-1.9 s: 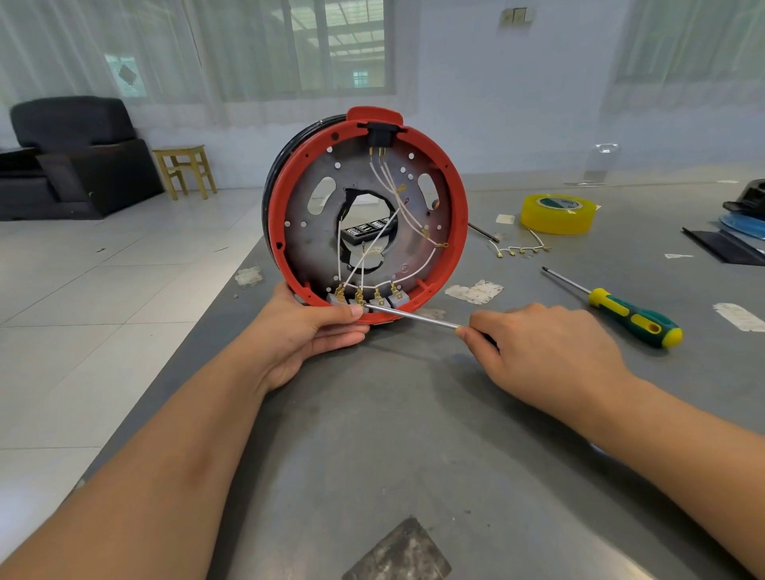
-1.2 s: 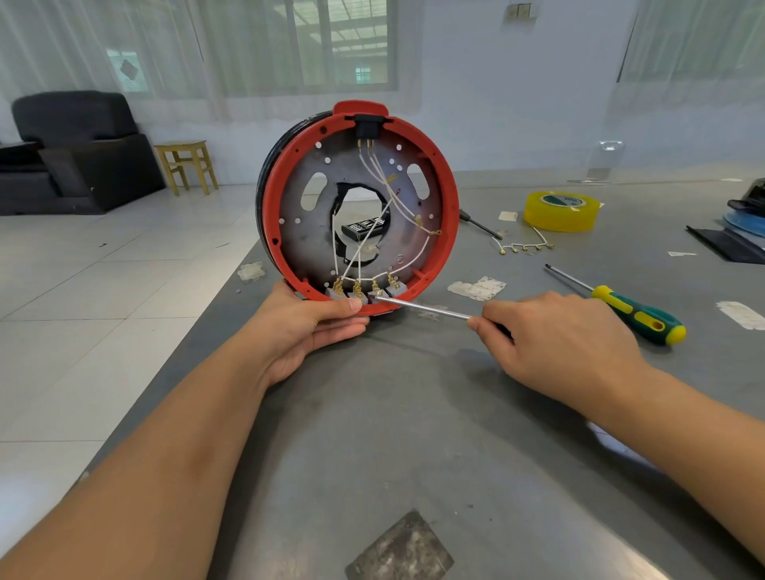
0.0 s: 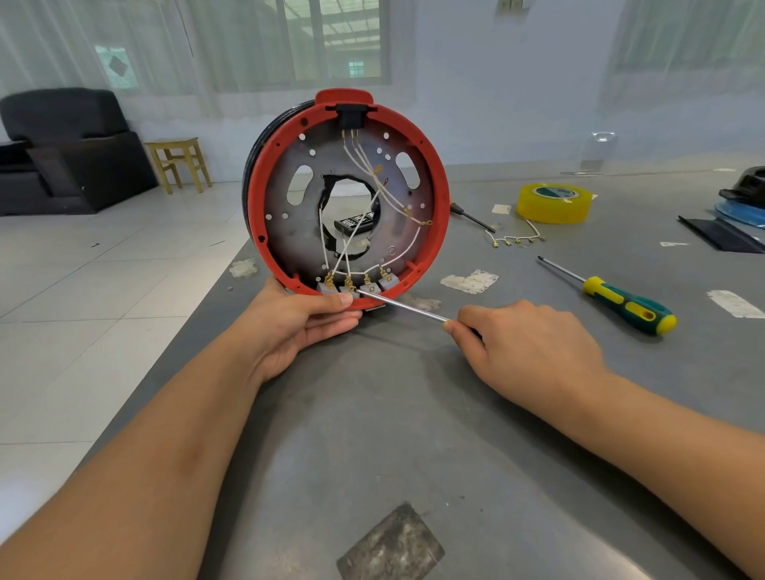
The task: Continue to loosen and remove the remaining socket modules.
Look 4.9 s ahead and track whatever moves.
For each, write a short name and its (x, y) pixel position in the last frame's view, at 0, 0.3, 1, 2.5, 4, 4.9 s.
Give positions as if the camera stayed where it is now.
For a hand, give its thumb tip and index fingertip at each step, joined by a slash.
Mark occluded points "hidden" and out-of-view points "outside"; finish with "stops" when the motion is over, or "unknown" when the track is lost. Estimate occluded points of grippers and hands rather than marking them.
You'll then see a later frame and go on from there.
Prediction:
teal and black flathead screwdriver: (470, 330) (469, 330) (468, 329) (496, 314) stops
short white wire: hidden hidden hidden hidden (463, 253) (464, 233)
left hand: (353, 302)/(341, 282) (354, 299)/(341, 286) (352, 295)/(336, 284) (357, 300)/(320, 266) (352, 287)/(304, 269) (352, 284)/(300, 261)
right hand: (448, 316)/(476, 332) (446, 317)/(471, 335) (448, 314)/(472, 333) (357, 271)/(362, 268) (466, 266)/(463, 279) (476, 230)/(482, 227)

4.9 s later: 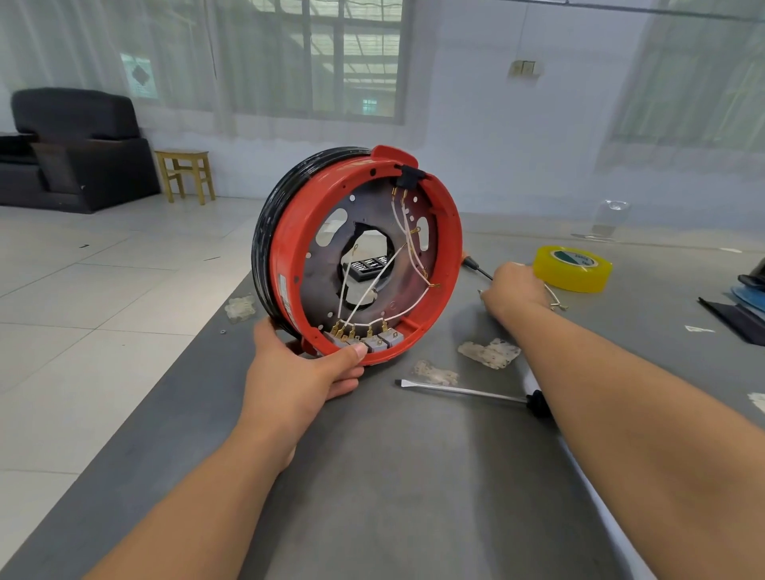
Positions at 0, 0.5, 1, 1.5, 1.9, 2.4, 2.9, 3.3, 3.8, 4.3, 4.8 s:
round red and black appliance housing: (357, 255) (364, 258) (357, 255) (354, 254) (351, 247) (376, 237) (389, 244) (389, 245) (388, 241) (390, 244) (390, 253)
left hand: (365, 349)/(309, 315) (367, 352)/(309, 313) (365, 347)/(307, 312) (366, 346)/(307, 315) (360, 341)/(324, 322) (383, 347)/(349, 318) (399, 359)/(382, 337) (396, 362)/(380, 338) (393, 356)/(382, 336) (391, 351)/(398, 359) (392, 357)/(397, 354)
right hand: (496, 292)/(501, 288) (476, 318)/(486, 323) (463, 306)/(496, 316) (455, 316)/(465, 302) (412, 347)/(422, 337) (423, 336)/(410, 367) (427, 339)/(418, 376) (449, 323)/(427, 376) (435, 322)/(426, 337) (447, 328)/(444, 324) (444, 328)/(448, 326)

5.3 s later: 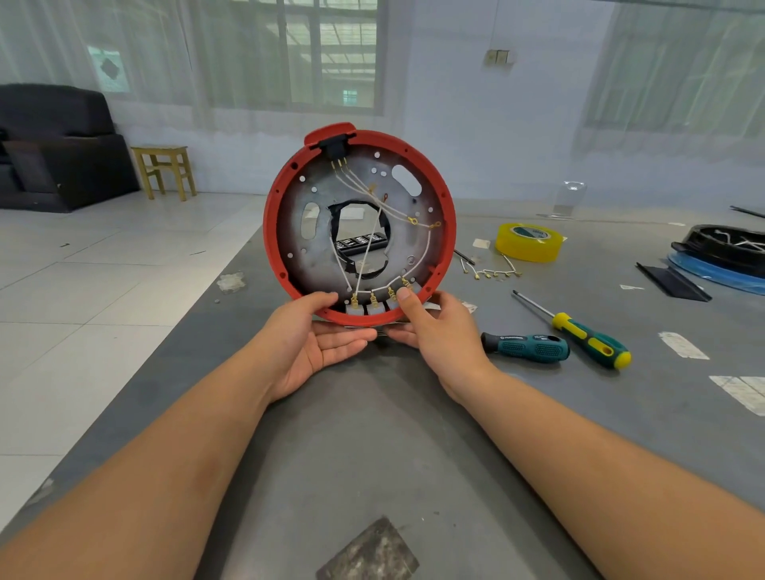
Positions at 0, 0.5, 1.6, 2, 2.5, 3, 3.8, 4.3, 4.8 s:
round red and black appliance housing: (360, 225) (348, 231) (363, 234) (375, 236) (377, 236) (377, 235) (378, 234) (371, 230) (360, 226)
teal and black flathead screwdriver: (479, 342) (479, 342) (492, 329) (483, 336) (481, 340) (482, 340) (480, 344) (478, 340) (475, 336)
left hand: (341, 301)/(359, 313) (329, 314)/(341, 312) (324, 311)/(325, 310) (328, 311)/(326, 307) (327, 308)/(328, 306) (330, 306)/(332, 306) (329, 307)/(331, 304) (327, 307)/(330, 307) (322, 310)/(328, 307)
right hand: (400, 289)/(402, 294) (420, 321)/(422, 302) (474, 319)/(475, 328) (464, 329)/(465, 337) (465, 333)/(465, 342) (464, 333)/(467, 341) (462, 335)/(465, 344) (458, 333)/(462, 338) (456, 330)/(460, 334)

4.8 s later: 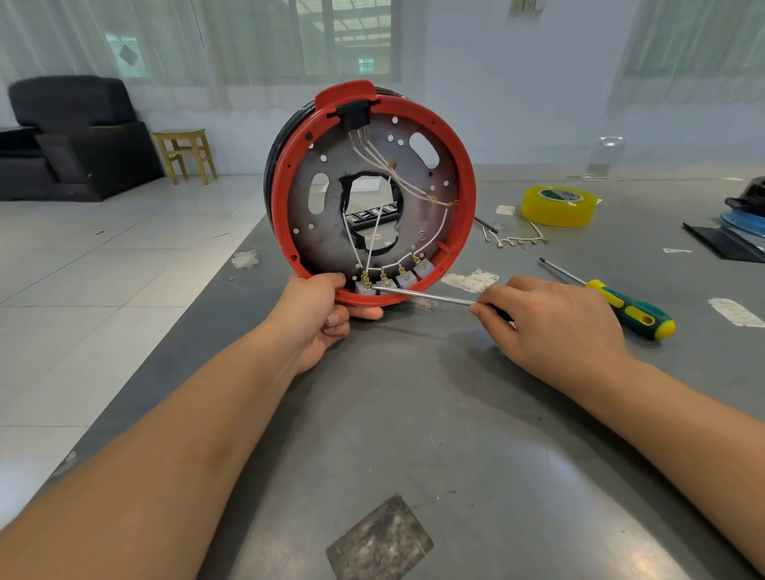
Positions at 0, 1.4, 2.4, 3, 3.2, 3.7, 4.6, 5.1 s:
round red and black appliance housing: (371, 194) (370, 194) (370, 193) (350, 188) (349, 188) (370, 190) (350, 185) (363, 185)
teal and black flathead screwdriver: (496, 307) (495, 313) (495, 309) (485, 320) (486, 315) (496, 313) (487, 317) (489, 315)

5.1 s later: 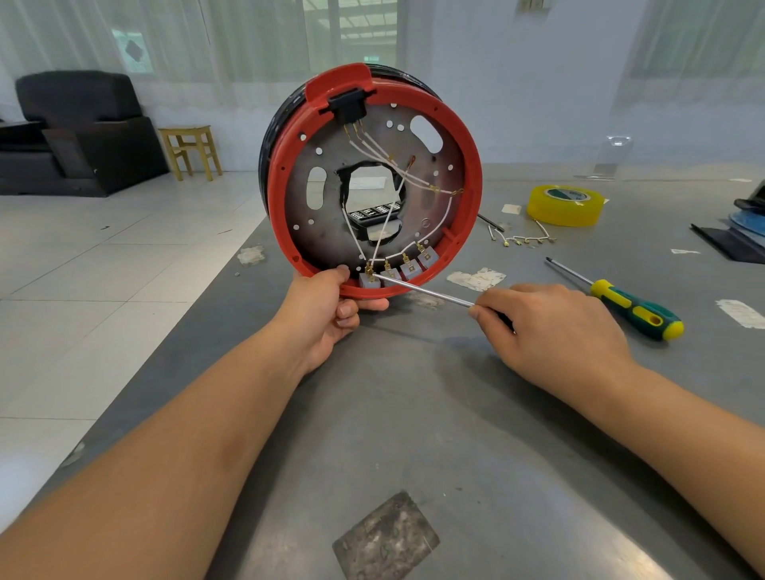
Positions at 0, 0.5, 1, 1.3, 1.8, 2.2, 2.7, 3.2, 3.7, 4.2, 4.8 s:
round red and black appliance housing: (371, 182) (366, 180) (374, 183) (382, 184) (384, 183) (384, 184) (381, 186) (389, 186) (381, 184) (370, 182) (371, 184)

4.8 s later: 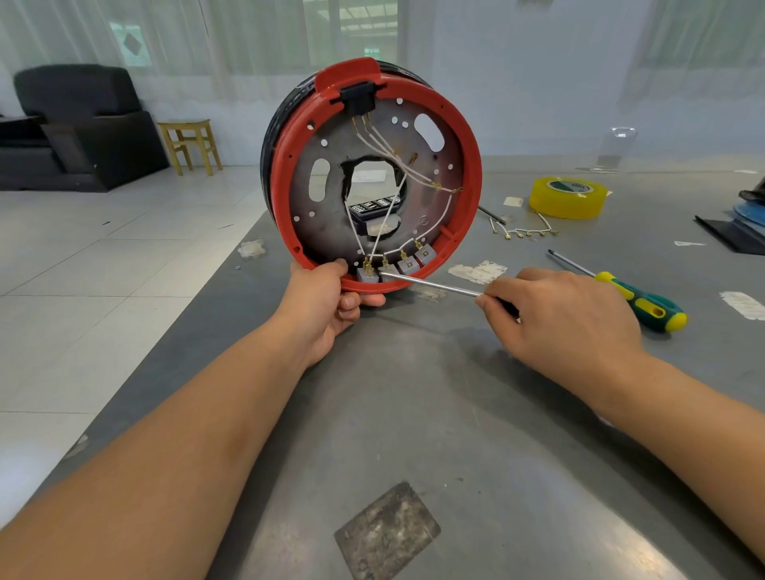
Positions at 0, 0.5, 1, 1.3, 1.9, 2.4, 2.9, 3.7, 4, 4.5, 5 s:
round red and black appliance housing: (372, 176) (395, 175) (387, 169) (378, 168) (359, 168) (356, 175) (348, 176) (361, 178) (369, 179) (371, 181) (387, 185)
teal and black flathead screwdriver: (503, 301) (500, 311) (492, 329) (486, 331) (483, 328) (484, 329) (512, 313) (541, 287) (540, 288) (534, 291) (534, 291)
right hand: (479, 290)/(487, 299) (480, 300)/(486, 310) (468, 321)/(484, 336) (462, 321)/(483, 336) (460, 317)/(480, 333) (461, 316)/(474, 329) (486, 300)/(495, 308) (524, 275)/(540, 284) (522, 282)/(535, 281) (390, 262)/(400, 257) (371, 256)/(378, 266)

